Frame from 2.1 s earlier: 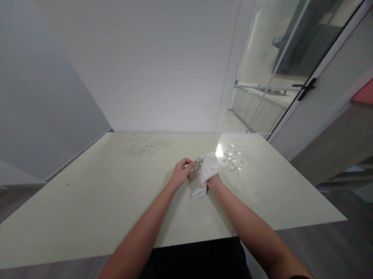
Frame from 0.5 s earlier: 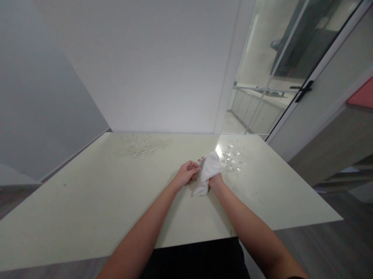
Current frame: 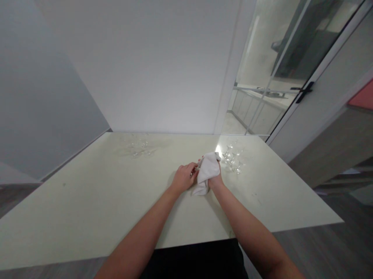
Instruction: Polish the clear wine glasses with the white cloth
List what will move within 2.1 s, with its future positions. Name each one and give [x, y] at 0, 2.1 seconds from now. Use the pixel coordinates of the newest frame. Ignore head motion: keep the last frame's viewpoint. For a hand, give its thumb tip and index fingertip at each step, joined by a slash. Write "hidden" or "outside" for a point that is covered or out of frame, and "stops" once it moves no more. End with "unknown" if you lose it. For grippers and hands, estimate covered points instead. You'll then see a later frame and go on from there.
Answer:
white cloth: [207, 170] [206, 184]
clear wine glass: [199, 167] [193, 174]
left hand: [198, 173]/[198, 170] [200, 184]/[198, 168]
right hand: [211, 157]/[208, 159] [198, 175]/[199, 176]

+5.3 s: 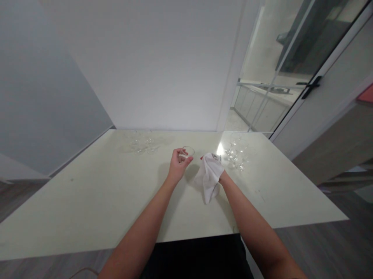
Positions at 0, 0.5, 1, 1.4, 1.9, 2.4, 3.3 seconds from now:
white cloth: [210, 174] [207, 174] [207, 175] [204, 177] [203, 181] [203, 173] [206, 167]
clear wine glass: [186, 155] [192, 163] [194, 161] [196, 160] [196, 162] [194, 158] [195, 159]
left hand: [193, 158]/[185, 152] [192, 161]/[193, 154] [187, 155]/[194, 153] [184, 153]/[193, 151] [192, 158]/[196, 154] [191, 154]/[189, 150] [194, 161]/[187, 147]
right hand: [204, 159]/[203, 159] [206, 156]/[203, 162] [199, 161]/[197, 161] [199, 167]/[197, 169] [197, 169]/[194, 172] [201, 160]/[199, 156] [211, 154]/[208, 156]

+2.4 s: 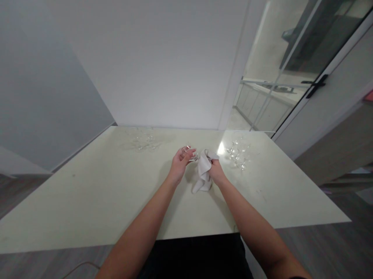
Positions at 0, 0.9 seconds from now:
left hand: [192, 152]/[191, 148] [195, 160]/[188, 145]
right hand: [202, 159]/[201, 155] [212, 152]/[209, 155]

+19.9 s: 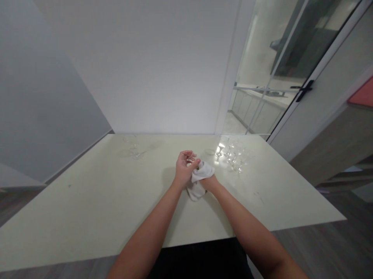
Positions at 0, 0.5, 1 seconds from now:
clear wine glass: [192, 165] [188, 166] [184, 162]
left hand: [199, 160]/[191, 154] [176, 151]/[183, 158] [188, 154]/[180, 152]

